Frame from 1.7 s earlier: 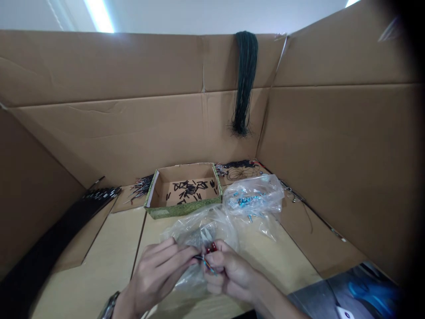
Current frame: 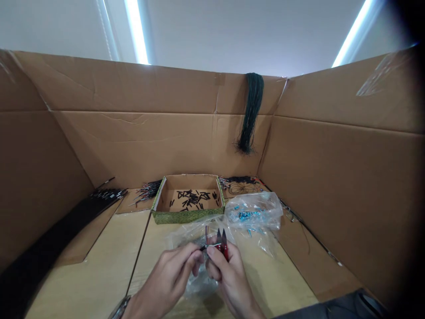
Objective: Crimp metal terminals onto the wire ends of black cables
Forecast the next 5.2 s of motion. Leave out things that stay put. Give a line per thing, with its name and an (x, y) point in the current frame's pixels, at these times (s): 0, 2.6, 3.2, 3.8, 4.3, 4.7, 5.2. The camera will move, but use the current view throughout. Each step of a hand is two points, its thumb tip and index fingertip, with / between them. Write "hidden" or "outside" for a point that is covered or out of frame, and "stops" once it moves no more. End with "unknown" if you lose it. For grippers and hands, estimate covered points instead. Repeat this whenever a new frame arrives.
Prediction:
black cable with stripped coloured wire ends: (203, 248) (183, 234) (189, 242) (188, 243) (181, 242) (196, 241) (204, 234)
red-handled thread snips: (223, 245) hidden (227, 236) (221, 251) (229, 247) (234, 260) (225, 242)
left hand: (198, 257)/(197, 272) (184, 239)/(188, 237) (186, 248)/(188, 255) (183, 245)/(189, 254) (178, 247)/(176, 256) (196, 249)/(190, 256) (205, 240)/(201, 244)

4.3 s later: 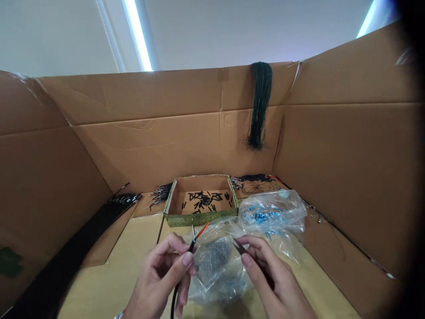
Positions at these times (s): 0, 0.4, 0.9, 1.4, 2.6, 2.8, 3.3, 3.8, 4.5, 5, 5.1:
black cable with stripped coloured wire ends: (191, 247) (208, 246) (216, 238) (219, 242) (220, 247) stops
red-handled thread snips: (244, 253) (251, 269) (241, 247) (235, 247) (230, 246) (230, 246) (227, 244) (225, 243) (230, 246) stops
left hand: (188, 254)/(187, 263) (208, 255)/(203, 262) (218, 244)/(214, 248) (220, 248)/(218, 253) (218, 253)/(216, 259) (218, 253)/(216, 260) (217, 252)/(216, 257) (217, 253)/(215, 258) (219, 250)/(216, 257) (218, 254)/(215, 260) (219, 253)/(214, 260)
right hand: (245, 256)/(235, 245) (237, 274)/(227, 257) (233, 245)/(227, 241) (233, 251)/(231, 255) (229, 249)/(231, 251) (228, 249)/(231, 251) (228, 249)/(228, 252) (228, 249)/(226, 252) (230, 251)/(231, 255) (231, 251)/(228, 256) (233, 252)/(228, 258)

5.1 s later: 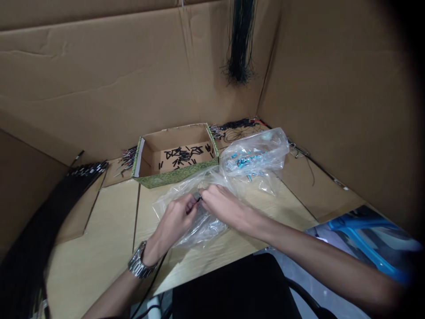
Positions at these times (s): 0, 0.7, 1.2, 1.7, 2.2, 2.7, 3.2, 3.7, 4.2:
black cable with stripped coloured wire ends: (198, 199) (200, 199) (194, 191) (195, 193) (196, 194) (197, 196) (197, 196) (198, 196) (195, 192)
red-handled thread snips: (208, 196) (207, 197) (211, 194) (218, 196) (218, 191) (215, 192) (206, 195) (206, 195) (208, 191)
left hand: (197, 205)/(193, 212) (199, 205)/(197, 212) (194, 196)/(193, 201) (196, 202)/(193, 206) (196, 203)/(192, 210) (197, 204)/(193, 211) (197, 203)/(194, 210) (198, 204)/(194, 211) (196, 198)/(193, 205)
right hand: (211, 201)/(207, 207) (207, 201)/(209, 202) (210, 198)/(210, 196) (211, 198)/(216, 202) (209, 195)/(211, 196) (208, 194)/(211, 196) (208, 198)/(209, 199) (209, 197)/(209, 198) (214, 193)/(210, 196)

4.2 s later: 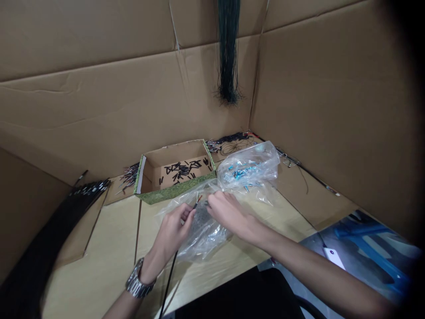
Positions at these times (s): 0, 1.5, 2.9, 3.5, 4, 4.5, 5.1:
black cable with stripped coloured wire ends: (195, 206) (195, 209) (197, 210) (196, 209) (197, 209) (185, 201) (158, 210)
red-handled thread snips: (207, 204) (217, 208) (215, 209) (212, 208) (209, 208) (215, 198) (196, 234)
left hand: (196, 212)/(194, 219) (195, 218)/(196, 219) (197, 219)/(196, 223) (195, 218)/(194, 222) (197, 218)/(196, 223) (184, 205)/(186, 211) (153, 210)/(165, 211)
right hand: (213, 206)/(210, 209) (208, 210)/(210, 212) (208, 212)/(210, 211) (207, 210)/(207, 204) (206, 210)/(208, 210) (208, 201)/(210, 200) (168, 236)/(170, 233)

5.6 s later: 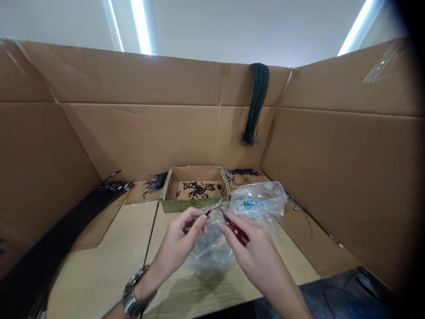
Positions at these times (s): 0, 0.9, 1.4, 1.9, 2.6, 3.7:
black cable with stripped coloured wire ends: (207, 214) (215, 218) (218, 221) (210, 213) (217, 217) (216, 217)
red-handled thread snips: (236, 231) (231, 225) (230, 225) (224, 222) (236, 223) (240, 225)
left hand: (205, 217)/(206, 224) (215, 221)/(213, 230) (217, 224)/(215, 234) (211, 215)/(209, 223) (216, 219)/(214, 229) (215, 219)/(212, 227)
right hand: (223, 225)/(216, 210) (227, 225)/(229, 234) (226, 226)/(226, 233) (223, 226)/(222, 229) (222, 217)/(221, 218) (231, 223)/(226, 214)

